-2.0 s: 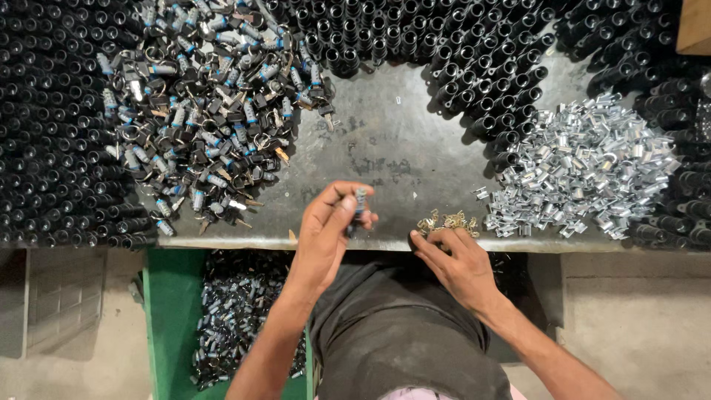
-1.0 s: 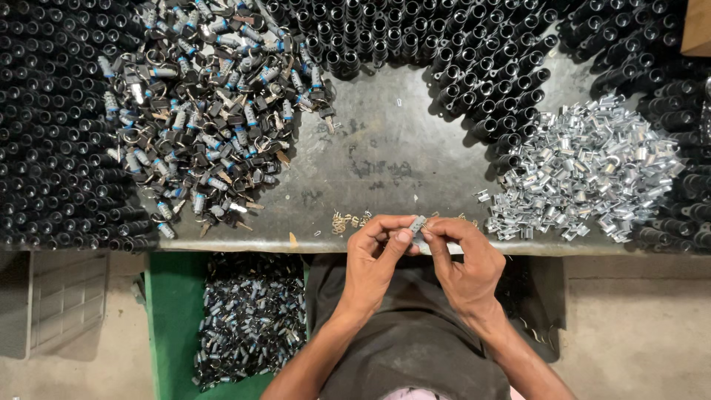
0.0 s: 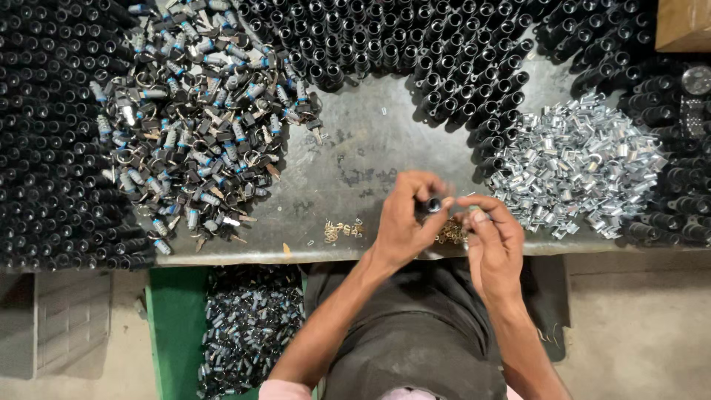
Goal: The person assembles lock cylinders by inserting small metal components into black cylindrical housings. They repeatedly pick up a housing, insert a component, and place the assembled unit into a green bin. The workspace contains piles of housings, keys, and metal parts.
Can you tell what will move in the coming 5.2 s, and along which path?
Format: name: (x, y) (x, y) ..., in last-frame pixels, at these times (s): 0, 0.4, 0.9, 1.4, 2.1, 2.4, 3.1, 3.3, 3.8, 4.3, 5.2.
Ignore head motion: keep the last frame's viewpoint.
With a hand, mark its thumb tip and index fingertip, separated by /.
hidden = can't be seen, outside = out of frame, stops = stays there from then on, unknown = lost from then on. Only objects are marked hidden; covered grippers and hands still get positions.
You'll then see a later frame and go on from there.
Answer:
grey lock core with blue band and keys: (474, 217) (428, 225) (417, 232) hidden hidden hidden hidden hidden hidden hidden hidden
black cylindrical lock housing: (430, 206) (395, 224) (384, 230) (390, 240) (386, 252) (380, 236) (341, 263) (341, 257) (344, 259) (348, 249) (508, 305)
left hand: (450, 200)/(431, 187) (411, 228)/(414, 211) (398, 237)/(407, 219) (386, 244)/(398, 226) (391, 280)/(360, 234) (350, 249)/(335, 236) (342, 266)/(343, 267) (329, 261)/(314, 256) (350, 258)/(349, 260) (360, 267)/(336, 248) (304, 156)/(293, 145)
right hand: (476, 212)/(465, 200) (435, 232)/(435, 216) (428, 238)/(424, 228) (402, 245)/(410, 237) (402, 242)/(396, 236) (411, 240)/(401, 222) (379, 273)/(358, 263) (383, 266)/(360, 254) (387, 270)/(361, 257) (382, 250)/(368, 243) (507, 279)/(503, 290)

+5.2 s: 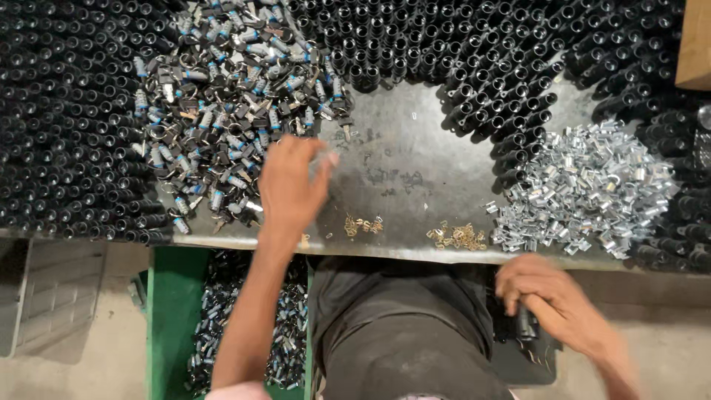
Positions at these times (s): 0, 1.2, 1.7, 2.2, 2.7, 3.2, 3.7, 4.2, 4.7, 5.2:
grey lock core with blue band and keys: hidden (407, 237) (417, 239) (410, 237) (420, 239) (463, 238) (498, 222) (495, 218) (452, 213) hidden
black cylindrical lock housing: hidden hidden hidden hidden hidden hidden hidden (456, 105) (424, 215) (427, 229)
left hand: (332, 158)/(322, 147) (399, 238)/(410, 233) (417, 246)/(415, 232) (397, 232)/(412, 232) (406, 233)/(419, 236) (450, 235)/(455, 236) (458, 166)/(454, 170) (465, 121)/(461, 111) (432, 221)/(440, 203) (421, 232)/(432, 219)
right hand: (520, 297)/(515, 308) (430, 244)/(435, 237) (433, 243)/(444, 238) (428, 243)/(438, 239) (435, 242)/(445, 236) (475, 241)/(487, 239) (508, 228)/(491, 213) (496, 214)/(482, 206) (458, 223)/(457, 206) (432, 233)/(443, 228)

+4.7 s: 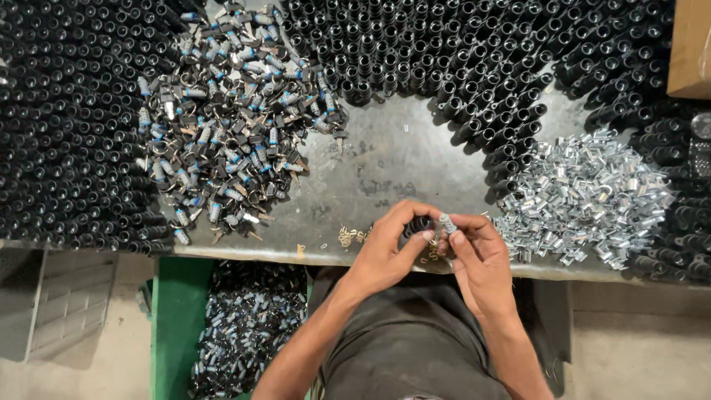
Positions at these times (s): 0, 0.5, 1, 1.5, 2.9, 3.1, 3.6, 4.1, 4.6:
black cylindrical lock housing: (418, 227) (423, 240) (422, 270) hidden hidden hidden hidden hidden hidden
grey lock core with blue band and keys: hidden hidden hidden hidden (426, 247) (468, 261) (451, 236) (382, 219) (396, 243)
left hand: (426, 232)/(434, 215) (417, 243)/(427, 230) (386, 286)/(403, 242) (320, 118)/(323, 113) (414, 251)/(418, 252) (457, 256)/(455, 255) (444, 249)/(452, 230) (372, 227)/(379, 212) (386, 256)/(394, 235)
right hand: (453, 234)/(452, 217) (429, 244)/(439, 239) (426, 255)/(424, 254) (480, 302)/(471, 286) (433, 251)/(431, 236) (475, 262)/(460, 249) (490, 249)/(494, 229) (420, 259)/(429, 232) (427, 269)/(423, 260)

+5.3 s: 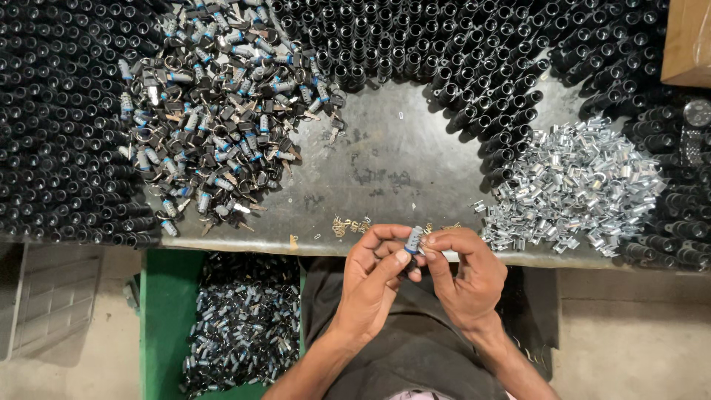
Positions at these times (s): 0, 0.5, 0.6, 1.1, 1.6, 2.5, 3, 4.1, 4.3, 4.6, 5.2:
grey lock core with blue band and keys: (413, 241) (419, 243) (420, 243) (415, 240) (417, 242) (433, 260) (567, 217) hidden hidden hidden hidden
black cylindrical lock housing: hidden hidden hidden (457, 123) (457, 123) (457, 123) (483, 120) (424, 243) (489, 270) hidden hidden
left hand: (404, 254)/(409, 233) (407, 253)/(419, 233) (407, 252)/(420, 233) (401, 248)/(413, 235) (409, 252)/(418, 235) (419, 262)/(421, 220) (489, 141)/(484, 121) (407, 252)/(432, 235) (456, 302)/(473, 250) (288, 163)/(287, 155) (356, 211)/(361, 198)
right hand: (429, 247)/(438, 242) (431, 247)/(439, 242) (433, 247)/(439, 241) (431, 248)/(436, 241) (432, 247)/(437, 241) (439, 268)/(433, 253) (572, 226)/(545, 212) (428, 249)/(436, 247) (484, 285)/(492, 268) (439, 256)/(435, 223) (417, 257)/(414, 248)

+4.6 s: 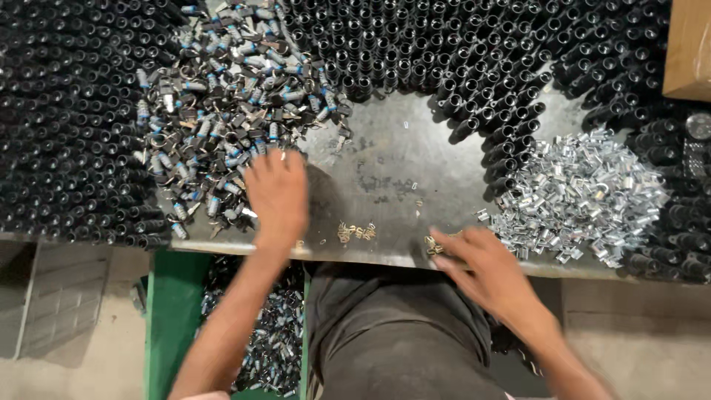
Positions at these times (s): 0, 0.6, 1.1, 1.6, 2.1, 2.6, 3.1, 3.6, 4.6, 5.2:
grey lock core with blue band and keys: hidden (364, 216) (433, 241) (552, 238) (456, 243) (437, 249) hidden hidden hidden hidden
black cylindrical lock housing: (497, 187) (497, 187) (497, 187) (503, 183) (436, 241) (425, 245) (430, 279) hidden hidden hidden
grey lock core with blue band and keys: hidden hidden hidden hidden hidden hidden hidden (323, 112) (387, 230) (405, 242)
left hand: (293, 175)/(292, 166) (360, 222)/(364, 209) (426, 247)/(430, 234) (515, 198)/(512, 185) (443, 250)/(455, 233) (416, 249)/(430, 230) (424, 289)/(438, 262) (337, 105)/(322, 111) (376, 235)/(387, 226) (395, 248)/(406, 238)
right hand: (442, 266)/(437, 233) (420, 266)/(417, 258) (450, 250)/(459, 241) (554, 241)/(540, 230) (460, 251)/(461, 230) (426, 254)/(436, 244) (428, 268)/(428, 258) (526, 318)/(519, 319) (426, 273)/(423, 263) (433, 243)/(424, 222)

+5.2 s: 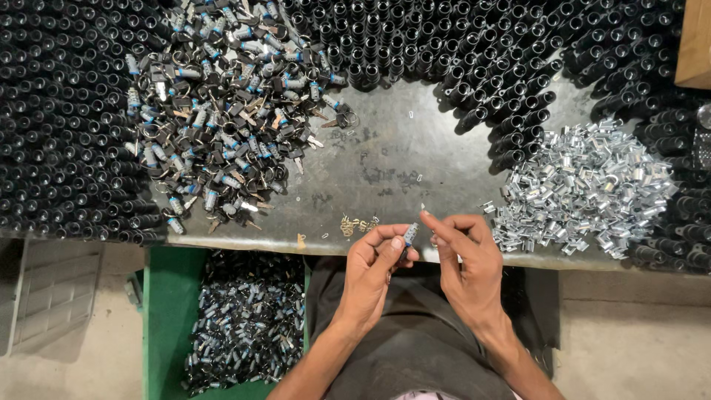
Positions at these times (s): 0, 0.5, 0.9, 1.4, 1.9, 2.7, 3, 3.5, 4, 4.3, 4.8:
grey lock core with blue band and keys: (409, 236) (419, 240) (472, 243) (498, 219) (446, 228) hidden hidden hidden hidden hidden hidden
black cylindrical lock housing: (467, 122) (467, 122) (467, 122) (462, 163) (431, 229) (423, 252) (461, 274) (511, 291) hidden hidden hidden
bunch of lock cores with keys: hidden hidden hidden hidden hidden (303, 91) (308, 85) (309, 101) (290, 59) (279, 51) (273, 72)
left hand: (398, 242)/(409, 231) (412, 248)/(418, 234) (455, 225)/(451, 222) (473, 165)/(472, 146) (430, 228)/(447, 214) (367, 195)/(379, 161) (327, 98)/(339, 86) (332, 134)/(316, 124) (319, 63)/(312, 48) (313, 55)/(304, 35) (303, 76)/(300, 59)
right hand: (437, 237)/(429, 216) (435, 247)/(445, 236) (486, 237)/(471, 229) (505, 220)/(494, 205) (447, 238)/(461, 228) (428, 246)/(422, 240) (463, 251)/(455, 257) (508, 260)/(513, 278) (488, 301)/(478, 288) (369, 219)/(368, 172) (319, 155)/(339, 84)

